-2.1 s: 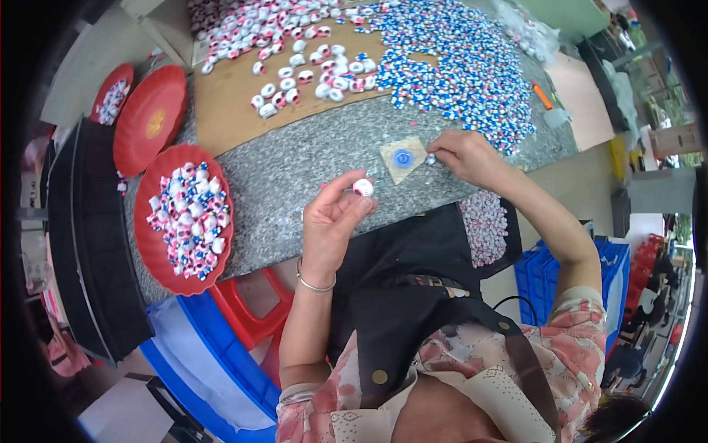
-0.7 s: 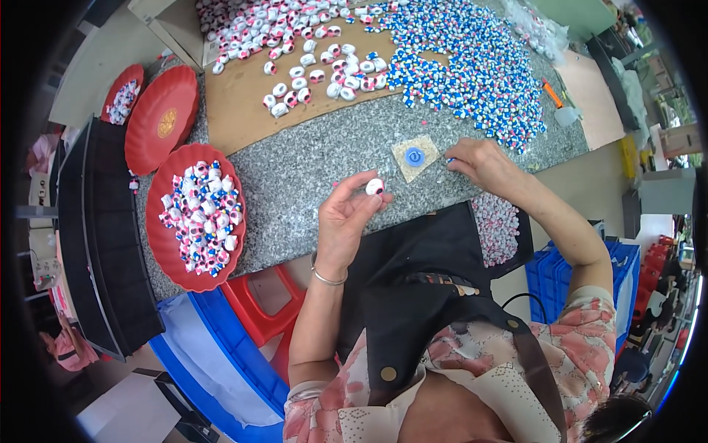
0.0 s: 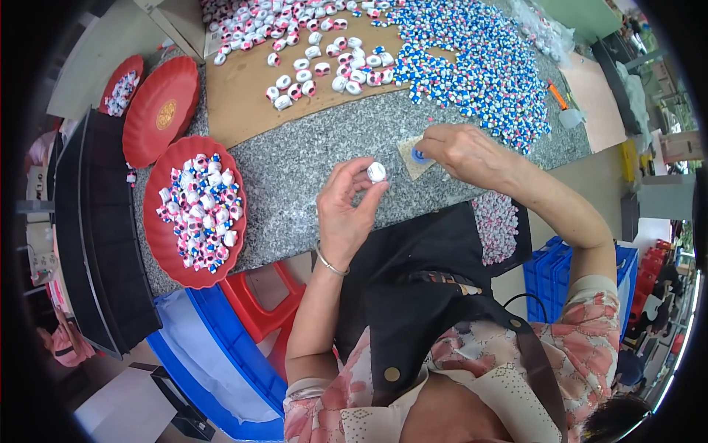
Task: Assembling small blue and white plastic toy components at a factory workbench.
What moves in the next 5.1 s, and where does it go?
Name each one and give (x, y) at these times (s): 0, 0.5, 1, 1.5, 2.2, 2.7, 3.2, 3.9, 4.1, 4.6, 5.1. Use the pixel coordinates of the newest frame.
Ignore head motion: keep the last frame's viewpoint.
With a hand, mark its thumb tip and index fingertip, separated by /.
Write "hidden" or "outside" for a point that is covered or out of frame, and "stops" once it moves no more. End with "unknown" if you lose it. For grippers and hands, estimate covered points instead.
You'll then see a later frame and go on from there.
white and pink toy head: (376, 172) (419, 187) (402, 201) hidden hidden hidden hidden hidden hidden hidden hidden
small blue and white toy body: (419, 153) (429, 178) (413, 198) hidden hidden hidden hidden hidden hidden hidden hidden
white and pink toy head: (282, 102) (282, 102) (282, 102) (282, 102) (282, 102) (282, 102) (320, 129) (387, 182) (392, 182) (379, 177) (376, 173)
small blue and white toy body: hidden hidden hidden hidden hidden hidden hidden (453, 148) (453, 146) (454, 143) (418, 153)
left hand: (384, 184)/(373, 160) (417, 195)/(418, 168) (402, 204)/(414, 187) (221, 229)/(210, 205) unknown
right hand: (442, 158)/(436, 156) (435, 179)/(428, 178) (420, 203)/(408, 193) (439, 110)/(438, 106) (448, 115)/(442, 107) (454, 134)/(448, 128) (458, 135)/(454, 127) (467, 155)/(463, 151) (467, 155)/(462, 150) (458, 151)/(457, 146) (437, 160)/(426, 151)

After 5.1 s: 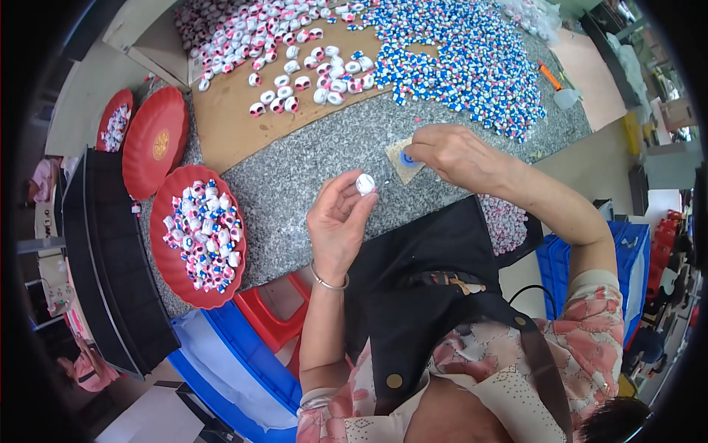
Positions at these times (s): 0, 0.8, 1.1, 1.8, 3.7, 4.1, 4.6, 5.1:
white and pink toy head: (365, 184) (407, 183) (412, 201) hidden hidden hidden hidden hidden
small blue and white toy body: (408, 156) (417, 175) (421, 199) hidden hidden hidden hidden hidden
white and pink toy head: (257, 110) (257, 110) (257, 110) (257, 110) (402, 178) (413, 197) (209, 219) hidden
small blue and white toy body: hidden hidden hidden hidden (412, 168) (422, 194) (219, 210) hidden
white and pink toy head: (277, 106) (277, 106) (277, 106) (277, 106) (277, 106) (277, 106) (277, 106) (307, 137)
left hand: (373, 197)/(361, 171) (406, 194)/(403, 169) (407, 202)/(418, 189) (248, 174)/(237, 157) (397, 186)/(388, 164) (411, 202)/(421, 186) (228, 221)/(207, 200) (285, 111)/(277, 101)
right hand: (428, 161)/(416, 153) (423, 175)/(414, 174) (425, 203)/(419, 197) (401, 108)/(401, 100) (424, 161)/(417, 160) (428, 198)/(420, 191) (431, 100)/(428, 93) (462, 131)/(454, 124)

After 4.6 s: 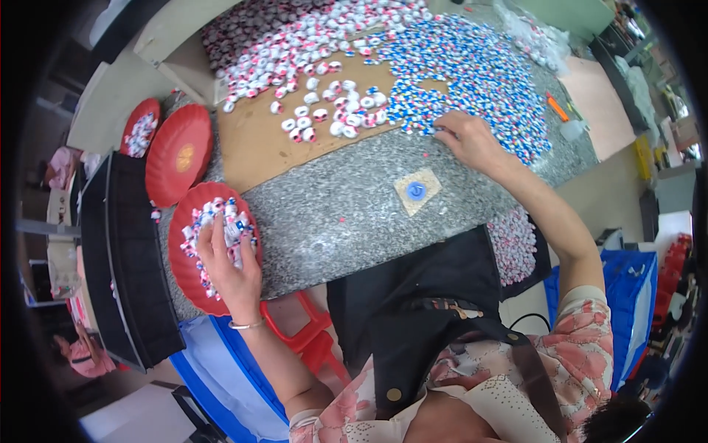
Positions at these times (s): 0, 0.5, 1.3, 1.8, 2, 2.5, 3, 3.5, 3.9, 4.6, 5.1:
white and pink toy head: (295, 135) (325, 170) (378, 233) (382, 231) (375, 227) (378, 217) (404, 210) (412, 242) (229, 237) hidden hidden
small blue and white toy body: hidden hidden hidden hidden (456, 184) (418, 190) (423, 196) (419, 239) (237, 230) hidden hidden
white and pink toy head: (308, 134) (308, 134) (308, 134) (308, 134) (308, 134) (308, 134) (308, 134) (308, 134) (308, 134) (319, 133) (370, 230)
left hand: (248, 236)/(230, 216) (307, 139)/(300, 129) (379, 245)/(375, 220) (383, 243)/(379, 217) (381, 240)/(374, 215) (384, 231)/(375, 205) (406, 222)/(400, 200) (408, 243)/(422, 232) (244, 241)/(228, 223) (330, 137)/(324, 125) (373, 243)/(370, 218)
right hand: (442, 136)/(439, 129) (470, 167)/(462, 160) (471, 184)/(463, 179) (463, 186)/(459, 180) (468, 190)/(463, 183) (437, 188)/(423, 184) (429, 199)/(424, 194) (424, 243)/(414, 237) (453, 138)/(446, 133) (476, 182)/(467, 179) (458, 180)/(456, 173)

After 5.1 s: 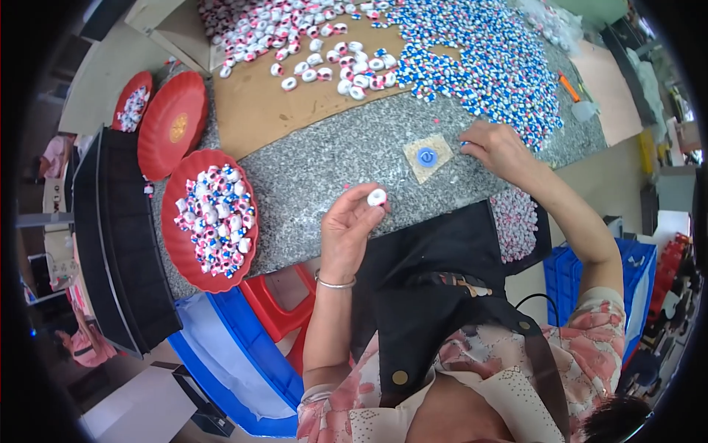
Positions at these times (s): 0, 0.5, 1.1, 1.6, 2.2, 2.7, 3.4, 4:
white and pink toy head: (377, 197) (386, 184) (418, 179) (424, 204) hidden hidden hidden hidden
small blue and white toy body: (462, 144) (426, 159) (430, 173) (429, 203) hidden hidden hidden hidden
white and pink toy head: hidden hidden hidden hidden hidden hidden (508, 236) (370, 208)
left hand: (378, 213)/(375, 185) (393, 200)/(384, 171) (416, 190)/(411, 167) (419, 205)/(432, 197) (284, 161)/(274, 144) (334, 92)/(334, 76) (502, 245)/(510, 222) (373, 223)/(363, 196)
right hand: (466, 149)/(465, 142) (447, 158)/(443, 157) (437, 174)/(428, 168) (431, 206)/(425, 199) (477, 116)/(477, 111) (459, 151)/(453, 142) (450, 138)/(452, 138) (451, 161)/(448, 158)

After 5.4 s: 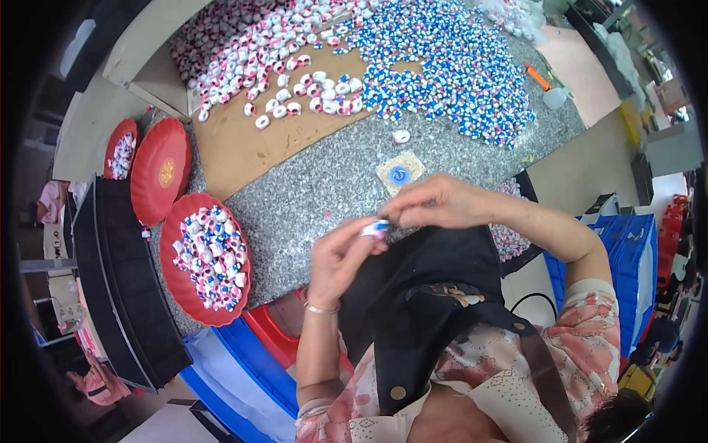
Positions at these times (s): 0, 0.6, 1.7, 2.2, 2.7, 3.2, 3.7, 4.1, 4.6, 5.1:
white and pink toy head: hidden hidden (376, 206) (369, 203) (399, 203) (396, 226) hidden hidden hidden hidden
small blue and white toy body: hidden hidden (432, 162) (399, 174) (407, 194) (407, 222) hidden hidden hidden hidden
white and pink toy head: hidden hidden (346, 106) (346, 106) (346, 106) (346, 106) (346, 106) (356, 149) (373, 220) (371, 215)
small blue and white toy body: hidden hidden hidden hidden hidden hidden hidden hidden (440, 143) (444, 160)
left hand: (362, 238)/(370, 222) (324, 121)/(327, 109) (384, 220)/(381, 197) (377, 216)/(365, 191) (401, 213)/(396, 189) (388, 232)/(394, 217) (291, 188)/(280, 171) (347, 108)/(347, 96) (369, 226)/(370, 200) (380, 228)/(374, 200)
right hand: (407, 210)/(399, 205) (438, 129)/(427, 123) (445, 166)/(436, 160) (421, 177)/(417, 175) (414, 197)/(409, 196) (422, 214)/(416, 208) (455, 125)/(446, 121) (454, 140)/(444, 133) (451, 147)/(439, 143) (450, 164)/(444, 156)

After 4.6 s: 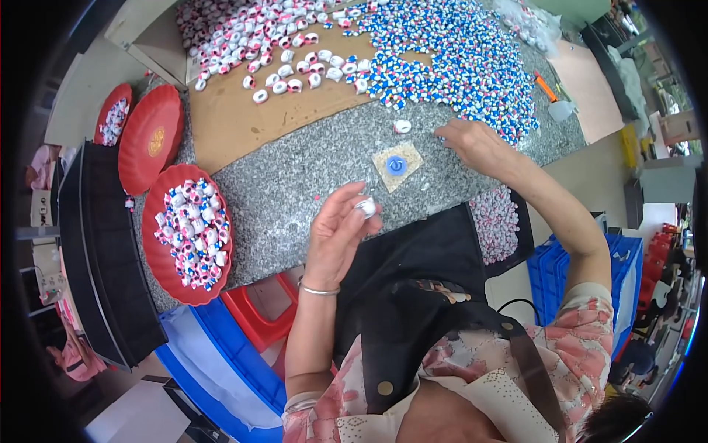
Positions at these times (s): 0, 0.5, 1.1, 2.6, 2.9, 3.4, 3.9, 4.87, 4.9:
white and pink toy head: (366, 207) (364, 202) (356, 202) (350, 209) (186, 218) hidden hidden hidden hidden
small blue and white toy body: (441, 137) (444, 155) (423, 162) (362, 206) hidden hidden hidden hidden hidden
white and pink toy head: (260, 96) (260, 96) (260, 96) (260, 96) (260, 96) (305, 147) (360, 211) (390, 191) (392, 193)
small blue and white toy body: hidden hidden hidden hidden hidden (446, 149) (438, 158) (400, 180) (403, 182)
left hand: (360, 213)/(365, 187) (372, 216)/(368, 188) (366, 215)/(357, 188) (347, 215)/(353, 201) (202, 220)/(181, 202) (271, 99)/(265, 89) (364, 224)/(359, 197) (387, 199)/(381, 177) (389, 201)/(385, 178)
right hand: (452, 143)/(440, 138) (449, 160)/(443, 152) (432, 164)/(426, 157) (426, 182)/(419, 174) (469, 139)/(471, 133) (449, 157)/(442, 146) (442, 162)/(438, 154) (409, 175)/(404, 171) (410, 181)/(405, 177)

